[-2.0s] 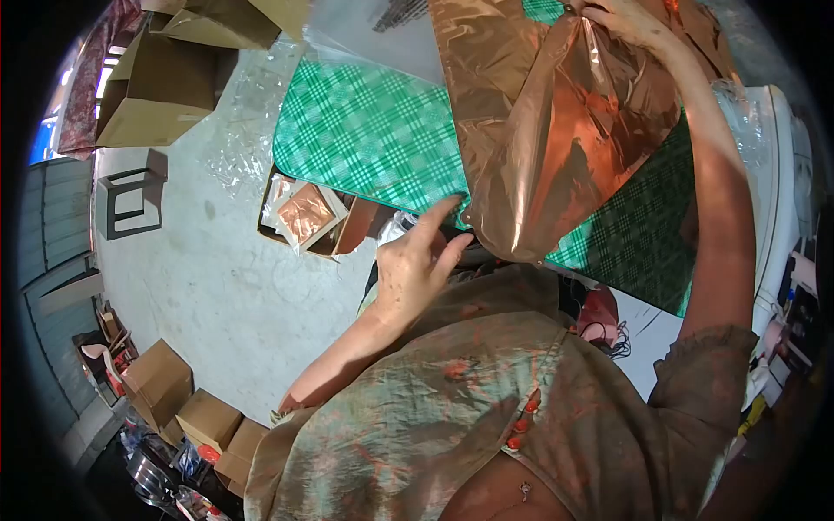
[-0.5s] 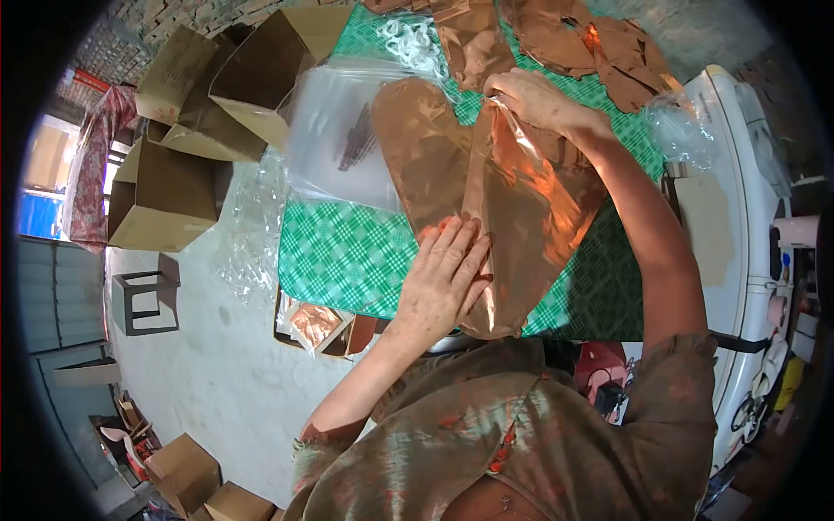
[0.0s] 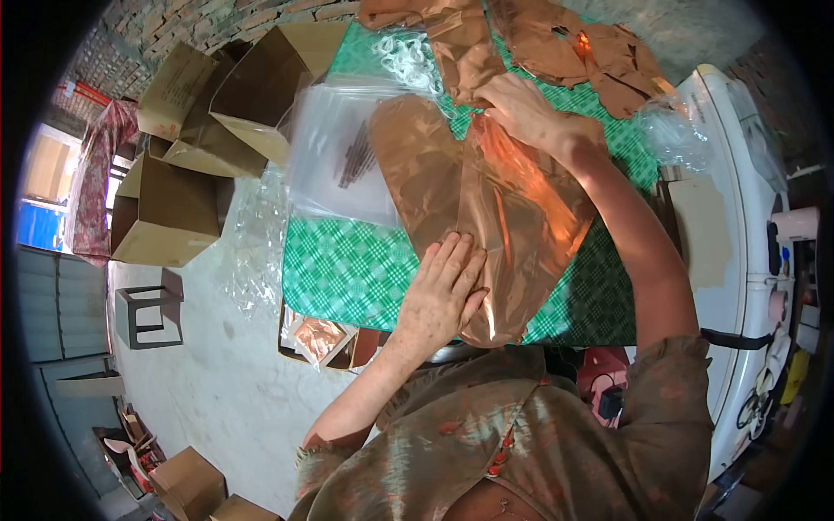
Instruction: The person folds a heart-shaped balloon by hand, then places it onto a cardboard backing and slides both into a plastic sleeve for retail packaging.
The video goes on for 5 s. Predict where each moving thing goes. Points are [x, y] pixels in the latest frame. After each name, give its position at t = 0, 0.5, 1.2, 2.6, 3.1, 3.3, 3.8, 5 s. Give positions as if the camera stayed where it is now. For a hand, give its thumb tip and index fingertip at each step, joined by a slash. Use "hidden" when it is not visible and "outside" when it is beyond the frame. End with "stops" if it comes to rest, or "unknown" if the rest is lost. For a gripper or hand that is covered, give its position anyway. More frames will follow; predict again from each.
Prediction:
scalloped copper foil balloon: [623, 68] [623, 68] [627, 61] [633, 18] [645, 111] [479, 86] [290, 152] [540, 216]
left hand: [482, 294]/[482, 251] [481, 291]/[484, 250] [485, 293]/[485, 244] [469, 244]/[444, 170] [531, 105]/[524, 92] [322, 110]/[327, 89] [178, 218]/[179, 195] [439, 264]/[428, 259]
right hand: [489, 109]/[478, 95] [505, 182]/[505, 137] [619, 83]/[620, 77] outside unknown

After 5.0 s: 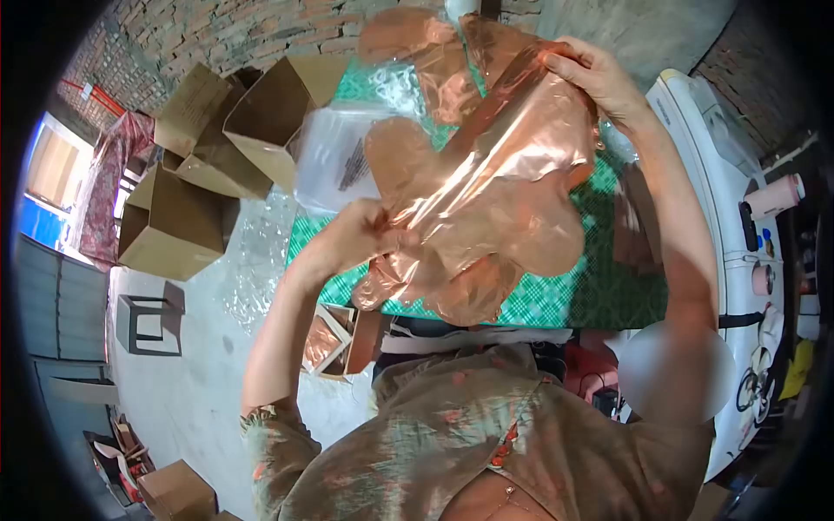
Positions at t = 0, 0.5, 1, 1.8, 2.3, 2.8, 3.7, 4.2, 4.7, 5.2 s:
large lobed copper foil balloon: [404, 163] [404, 163] [404, 163] [404, 163] [404, 163] [404, 163] [404, 163] [404, 163] [404, 163] [409, 184]
scalloped copper foil balloon: [495, 195] [497, 237] [484, 230] [472, 231] [470, 230] [497, 229] [486, 217] [481, 219] [480, 226] [480, 226]
left hand: [415, 238]/[407, 237] [445, 318]/[445, 345] [443, 312]/[436, 348] [437, 311]/[448, 344] [433, 306]/[451, 336] [421, 296]/[413, 266] [458, 289]/[460, 248] [457, 287]/[459, 248] [439, 257]/[421, 214] [396, 213]/[393, 210]
right hand: [543, 62]/[537, 62] [506, 136]/[512, 134] [480, 124]/[486, 127] [465, 125]/[478, 130] [463, 126]/[476, 132] [466, 127]/[475, 122] [459, 127]/[470, 122] [455, 210]/[453, 169] [452, 217]/[453, 179] [452, 214]/[454, 176]

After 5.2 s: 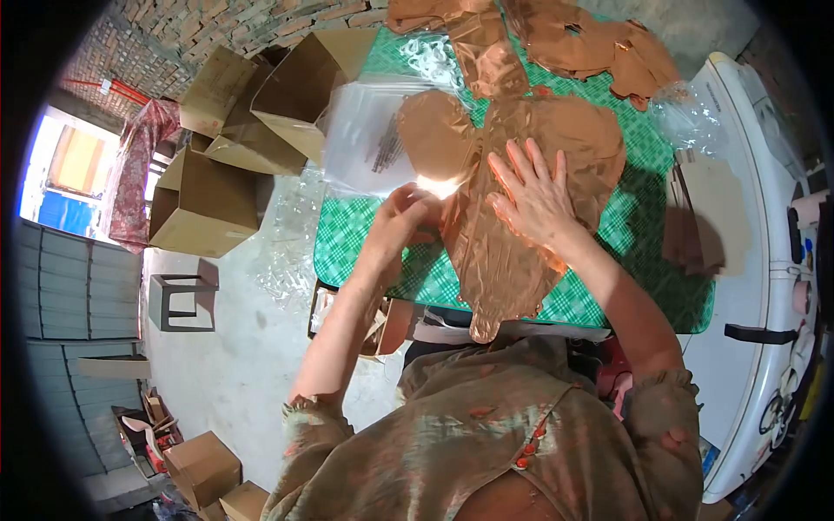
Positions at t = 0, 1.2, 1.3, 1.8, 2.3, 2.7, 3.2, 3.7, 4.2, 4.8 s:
large lobed copper foil balloon: [447, 163] [447, 163] [447, 163] [447, 163] [447, 169] [454, 162] [508, 148] [524, 154] [529, 153] [533, 179]
scalloped copper foil balloon: [521, 215] [521, 215] [521, 215] [521, 215] [521, 215] [521, 215] [521, 215] [521, 215] [521, 215] [543, 221]
left hand: [432, 197]/[429, 191] [385, 205]/[391, 157] [377, 203]/[384, 156] [403, 197]/[393, 163] [441, 229]/[423, 213] [460, 198]/[460, 201] [528, 180]/[517, 137] [509, 170]/[495, 131] [520, 180]/[506, 140] [527, 192]/[521, 154]

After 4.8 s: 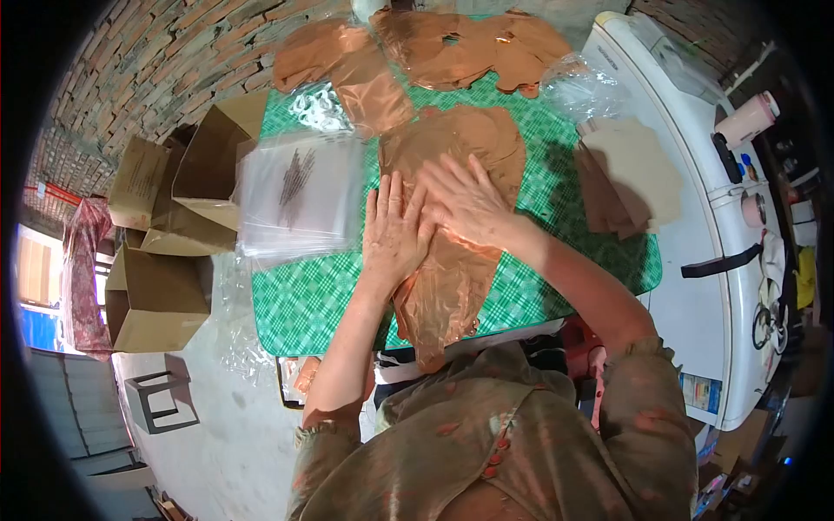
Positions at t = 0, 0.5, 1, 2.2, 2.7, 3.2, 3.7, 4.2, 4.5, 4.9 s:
large lobed copper foil balloon: [437, 202] [441, 208] [437, 213] [489, 211] stops
scalloped copper foil balloon: [453, 241] [454, 240] [448, 240] [500, 234] stops
left hand: [433, 217]/[419, 182] [435, 218]/[420, 180] [434, 217]/[421, 180] [494, 226]/[480, 184] [487, 220]/[471, 180] [464, 193]/[452, 157] [484, 288]/[485, 233] [498, 208]/[487, 162] [500, 210]/[490, 171] [500, 209]/[491, 170]
right hand: [429, 202]/[426, 167] [487, 139]/[503, 128] [477, 136]/[487, 115] [528, 132]/[532, 103] [472, 186]/[457, 161] [470, 183]/[456, 155] [471, 186]/[454, 158] [483, 177]/[476, 142] [528, 133]/[545, 116] [526, 122]/[539, 130]

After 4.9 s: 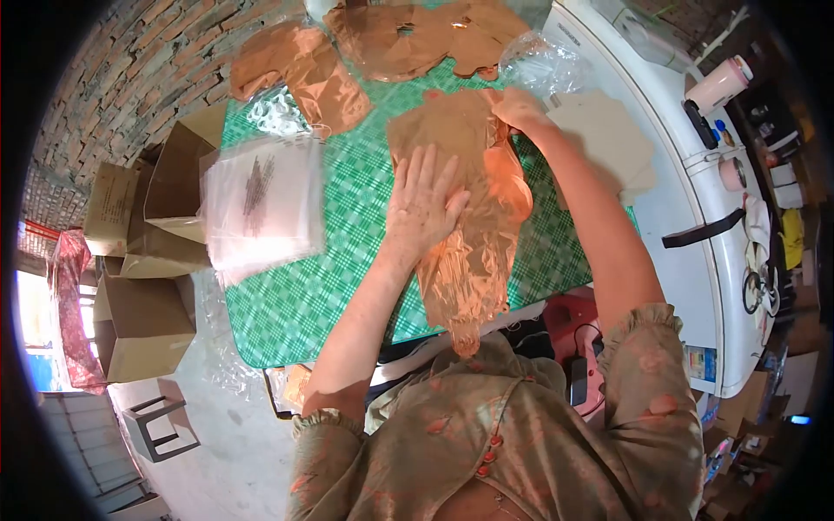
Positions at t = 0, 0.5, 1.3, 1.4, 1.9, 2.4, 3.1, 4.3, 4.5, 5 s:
large lobed copper foil balloon: [460, 198] [454, 206] [450, 207] stops
scalloped copper foil balloon: [469, 224] [461, 231] [456, 235] [455, 236] [455, 236] [453, 234] [450, 227] stops
left hand: [465, 194]/[452, 156] [460, 192]/[449, 159] [449, 199]/[440, 173] [451, 201]/[443, 172] [450, 194]/[444, 165] [446, 174]/[423, 136] [482, 225]/[464, 175] [483, 226]/[463, 179] stops
right hand: [487, 104]/[501, 111] [454, 92]/[456, 99] [487, 191]/[479, 159] [486, 193]/[476, 162] [474, 223]/[469, 180] [473, 225]/[464, 194] [477, 225]/[468, 180] [470, 168]/[469, 129] [464, 154]/[465, 119] [448, 118]/[451, 90]

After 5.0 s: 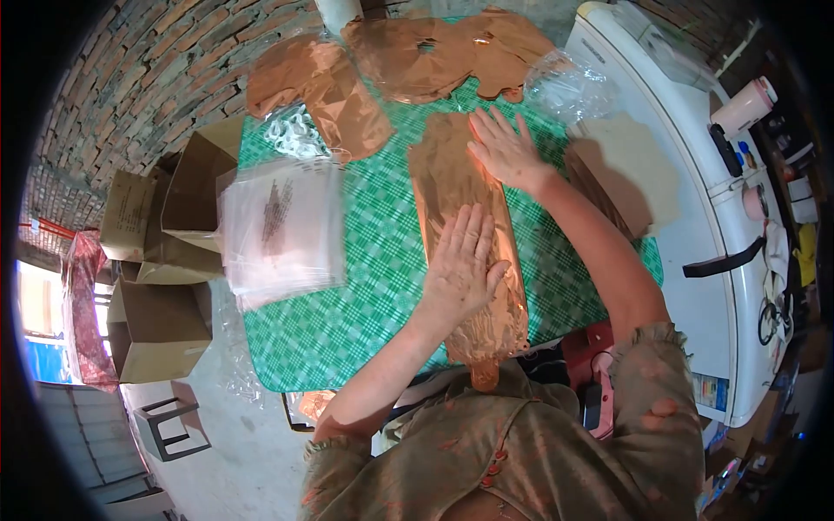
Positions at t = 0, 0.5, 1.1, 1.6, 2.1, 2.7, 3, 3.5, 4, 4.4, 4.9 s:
right hand: [472, 144]/[475, 113] [463, 135]/[470, 112] [491, 64]/[500, 71] [615, 326]/[609, 293] [474, 205]/[464, 166] [458, 139]/[454, 103] [503, 224]/[492, 189] [525, 382]/[508, 337] [509, 358]/[501, 350] [509, 345]/[507, 335] [512, 342]/[512, 330]

